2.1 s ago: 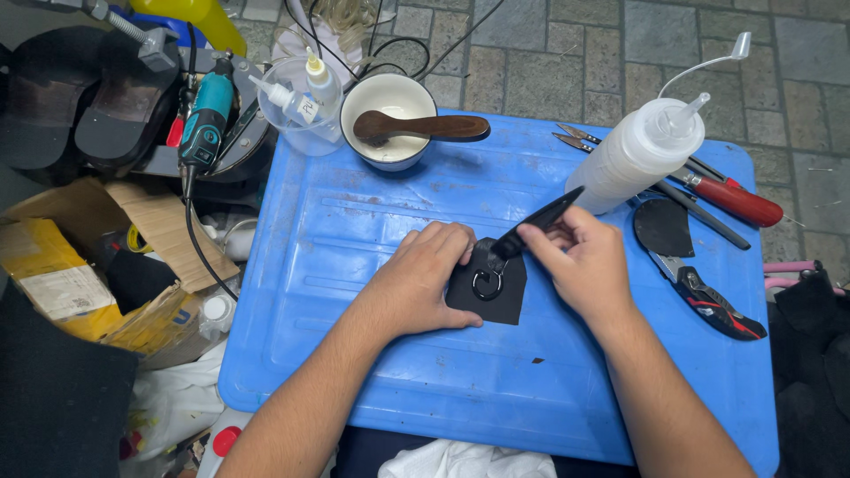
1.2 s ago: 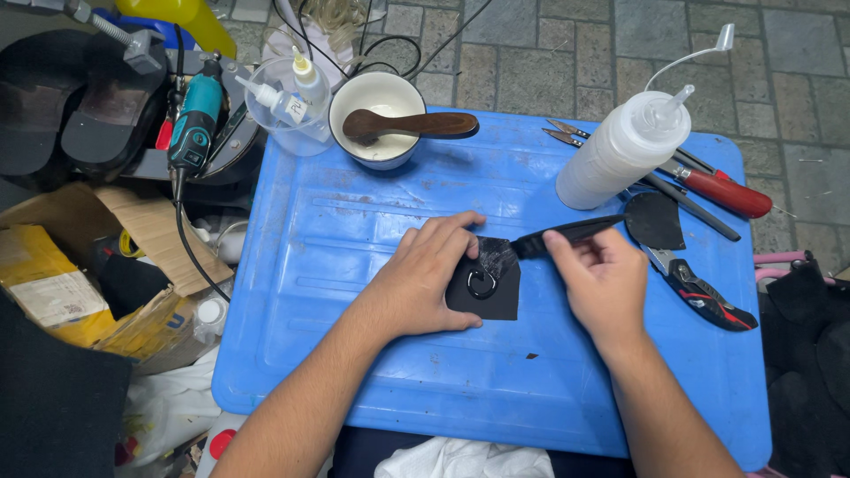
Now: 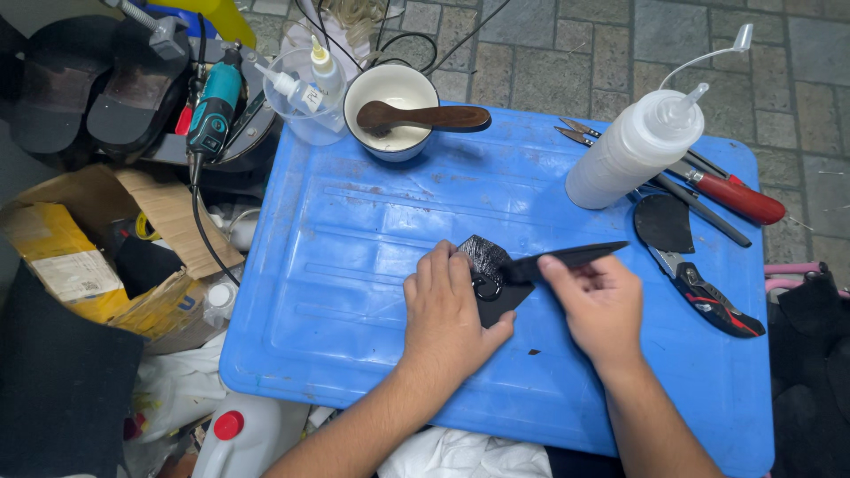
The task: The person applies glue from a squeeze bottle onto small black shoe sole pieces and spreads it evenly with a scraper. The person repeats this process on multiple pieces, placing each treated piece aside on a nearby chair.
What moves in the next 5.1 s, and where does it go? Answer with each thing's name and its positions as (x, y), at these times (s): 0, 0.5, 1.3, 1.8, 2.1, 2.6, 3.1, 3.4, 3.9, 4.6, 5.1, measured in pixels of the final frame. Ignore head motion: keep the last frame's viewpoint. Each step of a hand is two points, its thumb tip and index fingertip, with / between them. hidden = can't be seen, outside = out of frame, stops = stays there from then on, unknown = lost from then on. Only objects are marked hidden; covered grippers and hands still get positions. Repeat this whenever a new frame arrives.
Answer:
black rubber sole piece with clipped corners: (489, 280) (486, 286) (481, 293) (486, 297) (486, 299) (492, 297) (491, 301) (488, 302) (478, 305) (484, 305) (484, 299)
black brush-like glue scraper: (566, 258) (577, 261) (555, 271) (548, 266) (553, 258) (566, 279) (631, 274) (598, 298) (564, 264) (562, 249) (590, 256)
left hand: (508, 317)/(463, 258) (475, 338)/(469, 220) (470, 335)/(450, 252) (498, 341)/(437, 278) (505, 338)/(437, 286) (518, 334)/(438, 299) (477, 381)/(422, 270) (446, 349)/(495, 250) (467, 358)/(458, 258) (500, 358)/(444, 270) (513, 346)/(435, 283)
right hand: (555, 257)/(561, 255) (561, 266)/(566, 256) (549, 269)/(556, 269) (545, 263)/(550, 259) (544, 259)/(552, 257) (561, 276)/(569, 274) (618, 269)/(618, 268) (589, 297)/(587, 293) (543, 272)/(552, 271) (542, 250)/(549, 253) (559, 261)/(566, 263)

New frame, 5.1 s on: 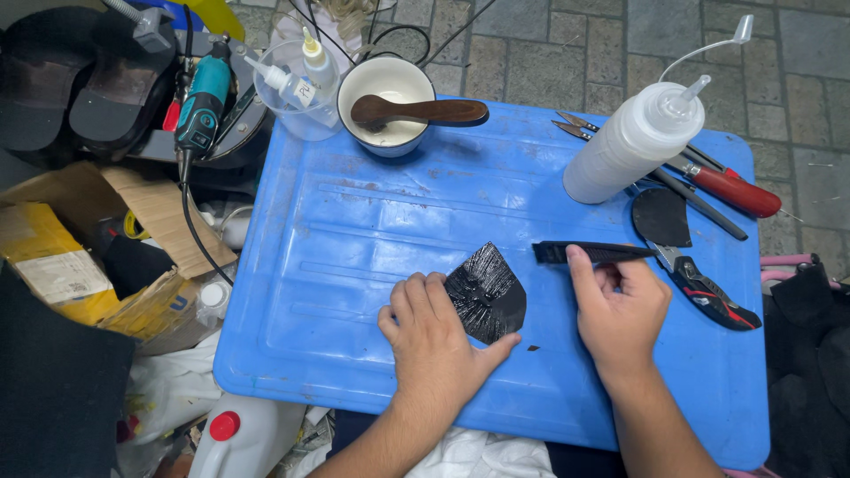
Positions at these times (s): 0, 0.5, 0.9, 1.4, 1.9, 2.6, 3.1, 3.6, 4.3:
black rubber sole piece with clipped corners: (485, 295) (481, 293) (488, 301) (488, 300) (494, 307) (498, 308) (494, 305) (494, 303) (489, 293)
black brush-like glue scraper: (594, 252) (589, 252) (590, 261) (569, 268) (558, 273) (576, 270) (563, 291) (620, 274) (556, 304)
left hand: (513, 342)/(434, 278) (523, 353)/(426, 276) (449, 338)/(504, 228) (460, 338)/(487, 233) (481, 353)/(462, 253) (497, 352)/(456, 269) (503, 349)/(453, 272) (502, 345)/(450, 272) (485, 339)/(448, 257)
right hand: (562, 257)/(569, 259) (565, 256)/(576, 253) (576, 263)/(581, 258) (548, 276)/(557, 275) (548, 268)/(556, 266) (555, 275)/(565, 276) (560, 284)/(566, 280) (591, 271)/(599, 266) (572, 319)/(551, 295)

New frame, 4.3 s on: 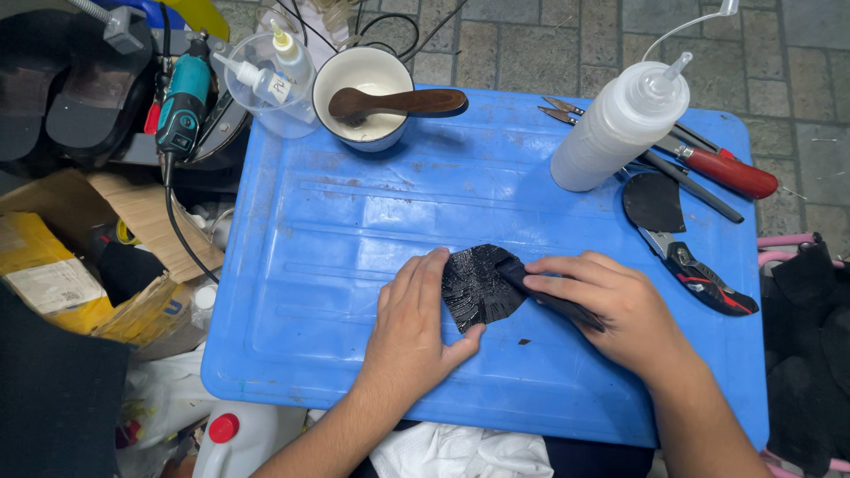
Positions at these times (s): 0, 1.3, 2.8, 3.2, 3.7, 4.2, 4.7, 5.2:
black rubber sole piece with clipped corners: (482, 285) (486, 285) (482, 282) (482, 276) (486, 278) (487, 275) (495, 265) (495, 259)
black brush-like glue scraper: (551, 295) (552, 306) (598, 264) (576, 275) (549, 266) (572, 254) (581, 236) (545, 244)
left hand: (480, 332)/(440, 250) (482, 332)/(446, 254) (437, 259)/(398, 209) (508, 327)/(436, 235) (505, 330)/(454, 235) (526, 317)/(459, 236) (519, 320)/(459, 239) (524, 304)/(463, 229)
right hand: (567, 310)/(546, 286) (536, 320)/(527, 295) (592, 272)/(572, 250) (580, 268)/(547, 257) (543, 278)/(548, 274) (563, 259)/(569, 260) (556, 244)/(567, 242) (534, 252)/(538, 245)

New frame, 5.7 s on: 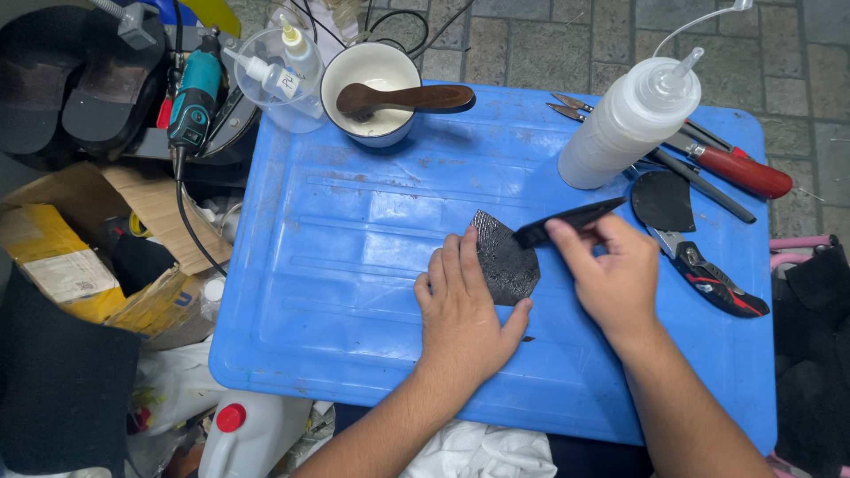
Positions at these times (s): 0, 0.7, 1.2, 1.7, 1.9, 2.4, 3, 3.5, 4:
black rubber sole piece with clipped corners: (502, 260) (498, 263) (497, 261) (496, 259) (499, 261) (497, 256) (523, 225) (529, 227) (535, 223)
black brush-like glue scraper: (568, 220) (529, 228) (528, 199) (548, 191) (530, 222) (588, 230) (641, 251) (581, 266) (533, 296)
left hand: (526, 306)/(466, 231) (510, 311)/(465, 224) (513, 309)/(459, 225) (512, 310)/(455, 221) (513, 310)/(456, 219) (511, 307)/(455, 219) (499, 312)/(459, 228) (461, 226)/(478, 210) (475, 250)/(505, 247)
right hand: (556, 228)/(564, 225) (522, 235)/(525, 229) (517, 205)/(527, 211) (529, 199)/(538, 204) (523, 225)/(529, 222) (563, 239)/(569, 239) (630, 248)/(629, 244) (563, 272)/(575, 256) (536, 301)/(529, 286)

